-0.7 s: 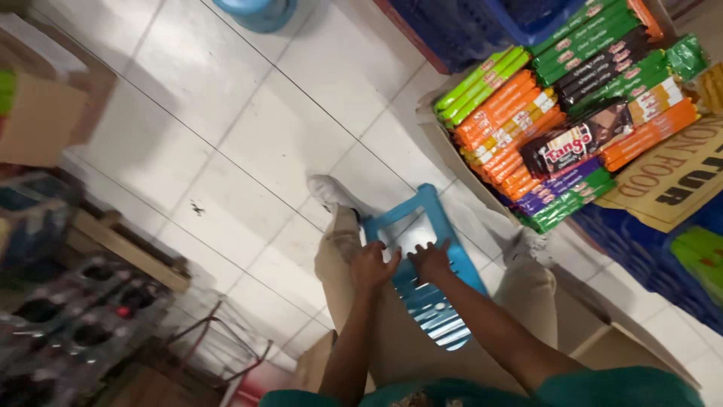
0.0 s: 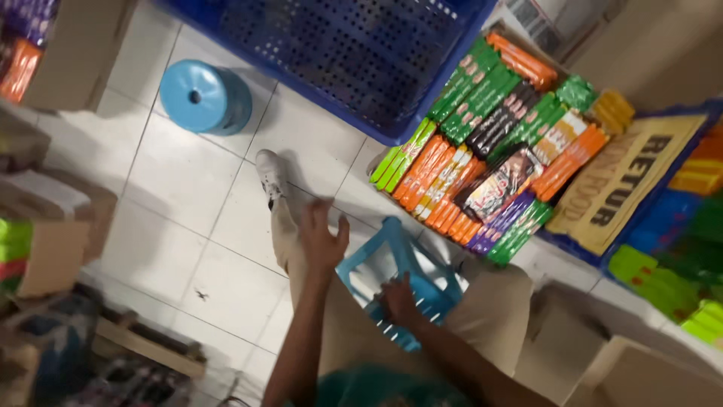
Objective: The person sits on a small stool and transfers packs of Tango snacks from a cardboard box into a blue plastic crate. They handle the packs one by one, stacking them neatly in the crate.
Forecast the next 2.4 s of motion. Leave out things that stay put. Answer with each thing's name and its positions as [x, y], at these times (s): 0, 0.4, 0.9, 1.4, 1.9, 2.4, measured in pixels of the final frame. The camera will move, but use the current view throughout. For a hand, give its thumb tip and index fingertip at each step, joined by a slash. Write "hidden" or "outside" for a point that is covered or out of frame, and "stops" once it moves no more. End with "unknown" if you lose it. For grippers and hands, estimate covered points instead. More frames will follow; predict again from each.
light blue plastic step stool: [403, 288] [407, 275] [382, 244] [379, 247] stops
empty blue perforated plastic crate: [345, 47] [345, 47] [313, 23] [296, 9] outside [308, 8]
dark brown Tango wafer pack: [500, 183] [500, 183] [500, 183] [500, 183] [513, 192] [474, 172]
left hand: [340, 215]/[333, 198] [341, 134]/[347, 107] [323, 113]/[327, 102] [328, 112]/[331, 102] [323, 109]/[328, 98] [432, 184]/[418, 95]
right hand: [384, 313]/[384, 287] [379, 307]/[374, 293] [359, 264]/[377, 233] [362, 245]/[364, 230] [486, 184]/[542, 179] [472, 189]/[540, 156]

